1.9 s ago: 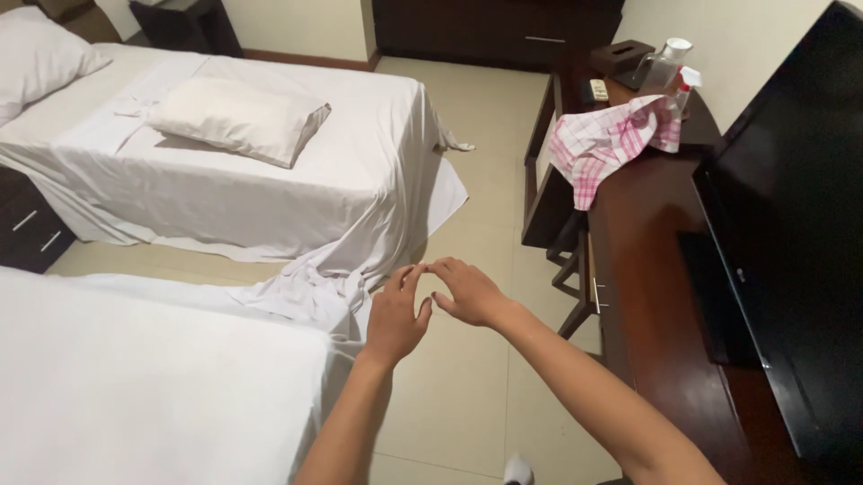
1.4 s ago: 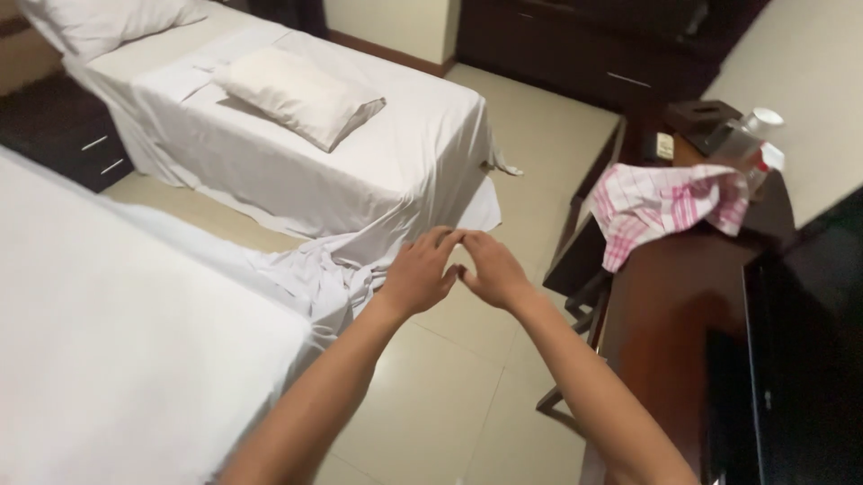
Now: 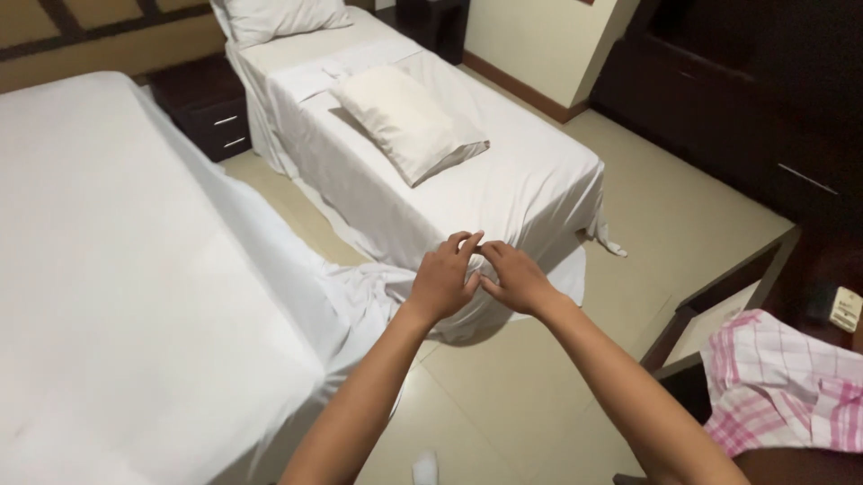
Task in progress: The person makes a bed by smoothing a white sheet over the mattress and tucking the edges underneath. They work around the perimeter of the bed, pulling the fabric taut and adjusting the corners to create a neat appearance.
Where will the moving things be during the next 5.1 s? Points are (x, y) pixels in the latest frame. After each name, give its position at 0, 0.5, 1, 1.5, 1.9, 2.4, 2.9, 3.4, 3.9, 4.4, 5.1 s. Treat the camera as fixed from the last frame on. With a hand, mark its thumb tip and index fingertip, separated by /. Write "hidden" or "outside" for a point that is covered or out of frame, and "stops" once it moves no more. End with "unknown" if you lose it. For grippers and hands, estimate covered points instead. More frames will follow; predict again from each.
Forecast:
cream-white pillow: (409, 123) (409, 123) (409, 123) (409, 123) (409, 123) (409, 123) (409, 123) (409, 123) (409, 123) (406, 128) (463, 120)
left hand: (477, 278)/(479, 236) (454, 202)/(451, 172) (439, 128)/(434, 102) (384, 106)/(376, 82) (305, 36)/(295, 8) (307, 33)/(305, 9) (329, 64)/(338, 53) (339, 84)/(347, 79) (346, 84)/(352, 75) (351, 92)/(357, 77) (389, 59)/(398, 45)
right hand: (481, 281)/(476, 249) (455, 207)/(453, 185) (437, 135)/(432, 117) (386, 109)/(375, 94) (308, 30)/(299, 13) (314, 25)/(310, 11) (351, 61)/(354, 55) (363, 94)/(379, 85) (371, 88)/(394, 77) (384, 98)/(389, 97) (435, 62)/(437, 62)

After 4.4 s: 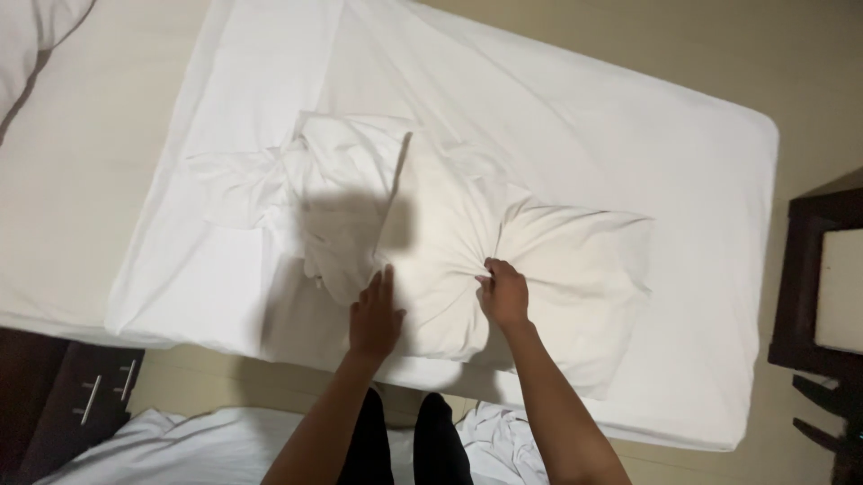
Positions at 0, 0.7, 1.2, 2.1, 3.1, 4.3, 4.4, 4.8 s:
cream-white pillow: (515, 272) (647, 233) (613, 216) stops
loose white sheet: (330, 189) (330, 189) (330, 189) (361, 209) (347, 222) (399, 413) (430, 440) outside
left hand: (405, 316)/(387, 268) (531, 272)/(543, 229) (377, 296)/(371, 261) (345, 301)/(344, 295) (312, 319)/(306, 312) outside outside outside
right hand: (481, 280)/(486, 270) (676, 243)/(680, 238) (451, 310)/(452, 288) (400, 278)/(398, 244) (404, 314)/(401, 304) (436, 441)/(429, 435) outside outside

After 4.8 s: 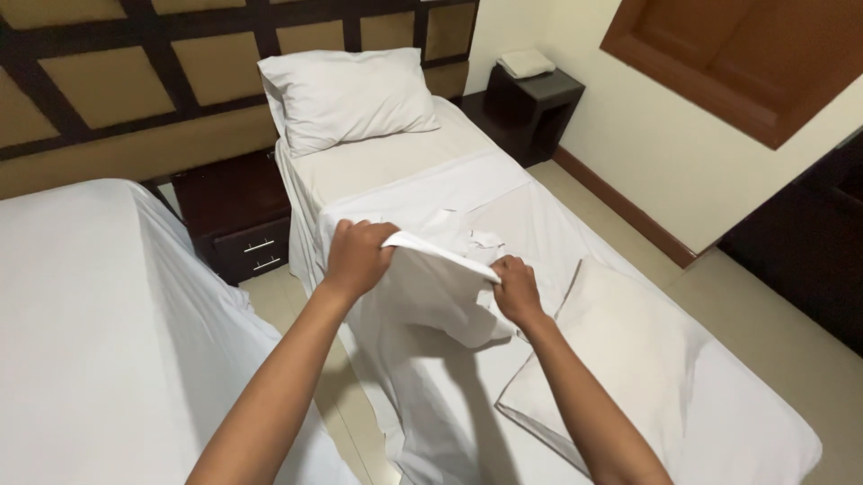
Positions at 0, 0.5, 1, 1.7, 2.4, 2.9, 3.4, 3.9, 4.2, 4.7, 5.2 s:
loose white sheet: (438, 283) (439, 379) outside outside outside outside outside outside outside hidden hidden
left hand: (395, 243)/(401, 234) outside/(422, 458) outside outside unknown
right hand: (496, 281)/(485, 272) (452, 460)/(440, 441) outside outside outside unknown

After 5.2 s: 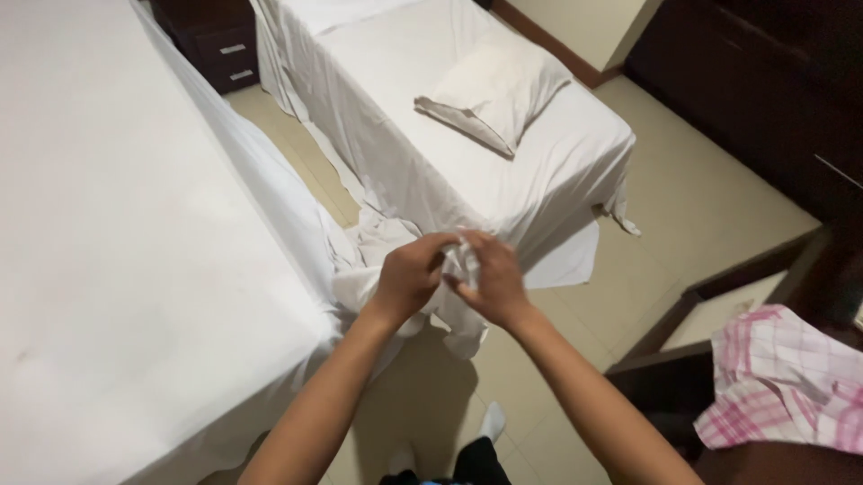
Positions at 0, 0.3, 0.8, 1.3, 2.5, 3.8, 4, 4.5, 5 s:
loose white sheet: (431, 296) (433, 294) (447, 282) (452, 286) (449, 278) (429, 305) (436, 303) (464, 284) (439, 312)
left hand: (437, 250)/(451, 233) (430, 236)/(433, 227) (439, 214)/(444, 209) (440, 232)/(445, 226) (393, 209)/(393, 204) (449, 230)/(463, 215) (453, 223)/(448, 224) (422, 227)/(421, 228) (468, 237)/(469, 234)
right hand: (459, 270)/(469, 237) (469, 240)/(461, 236) (511, 235)/(498, 215) (522, 219)/(512, 214) (547, 244)/(539, 236) (473, 240)/(457, 212) (493, 227)/(488, 222) (579, 218)/(570, 210) (486, 249)/(467, 222)

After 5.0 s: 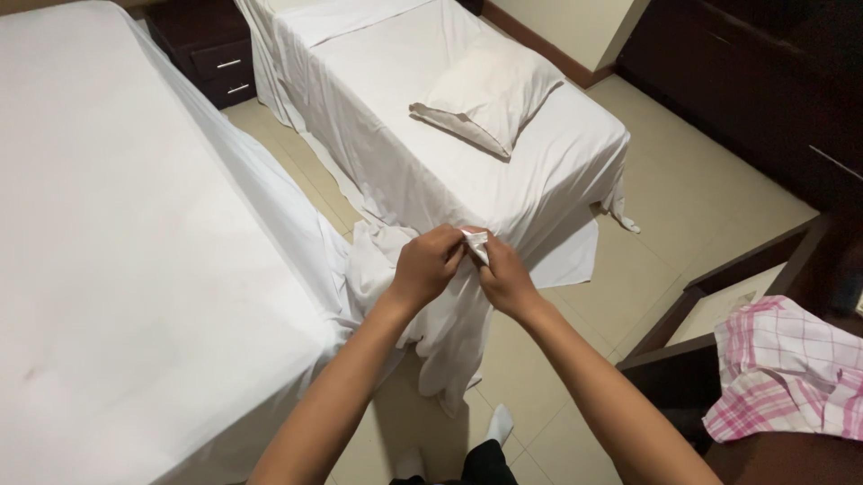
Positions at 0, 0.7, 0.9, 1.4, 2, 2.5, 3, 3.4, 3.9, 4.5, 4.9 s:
loose white sheet: (438, 317) (419, 297) (467, 319) (427, 292) (447, 288) (462, 309) (454, 303) (452, 318) (451, 322) (449, 318) (446, 327)
left hand: (464, 242)/(465, 238) (503, 300)/(498, 291) (468, 308)/(469, 306) (515, 297)/(509, 245) (433, 183)/(434, 190) (480, 248)/(474, 246) (431, 191)/(432, 198) (474, 259)/(472, 254) (481, 260)/(473, 257) (476, 242)/(468, 238) (471, 290)/(480, 282)
right hand: (483, 253)/(463, 227) (547, 288)/(537, 276) (593, 297)/(582, 285) (516, 266)/(514, 263) (505, 248)/(503, 246) (502, 244)/(504, 242) (525, 263)/(519, 248) (510, 267)/(504, 253) (512, 268)/(512, 253) (490, 268)/(492, 257) (502, 289)/(493, 276)

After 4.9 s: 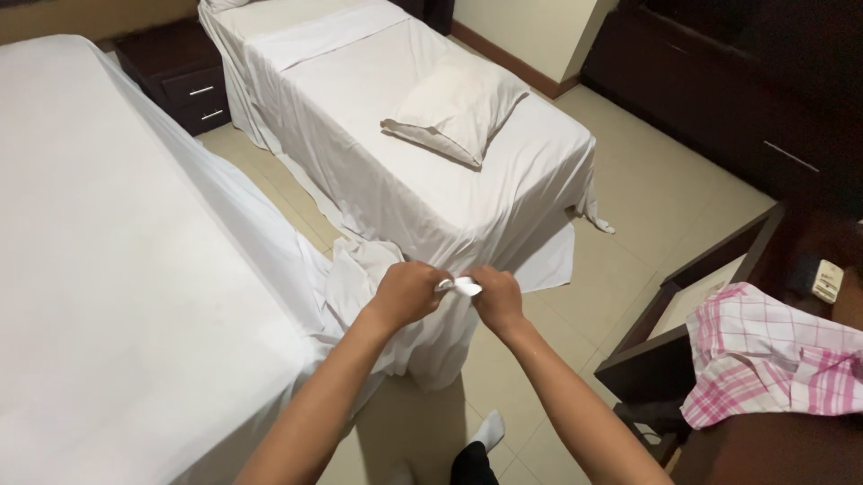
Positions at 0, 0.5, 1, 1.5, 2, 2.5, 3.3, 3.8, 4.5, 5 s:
loose white sheet: (421, 330) (443, 299) (434, 292) (412, 263) (411, 301) (361, 305) (305, 301) (369, 250) (408, 289) (349, 305)
left hand: (440, 291)/(449, 283) (451, 239)/(428, 213) (430, 226)/(431, 224) (319, 186)/(329, 199) (454, 261)/(446, 243) (346, 231)/(346, 232) (138, 248)/(141, 258) (151, 176)/(155, 186) (408, 258)/(411, 252) (313, 256)/(317, 249)
right hand: (474, 290)/(464, 278) (521, 258)/(515, 250) (499, 250)/(492, 232) (563, 246)/(561, 242) (474, 241)/(464, 232) (392, 258)/(388, 250) (445, 205)/(439, 210) (641, 189)/(635, 191) (443, 248)/(445, 236) (384, 279)/(376, 264)

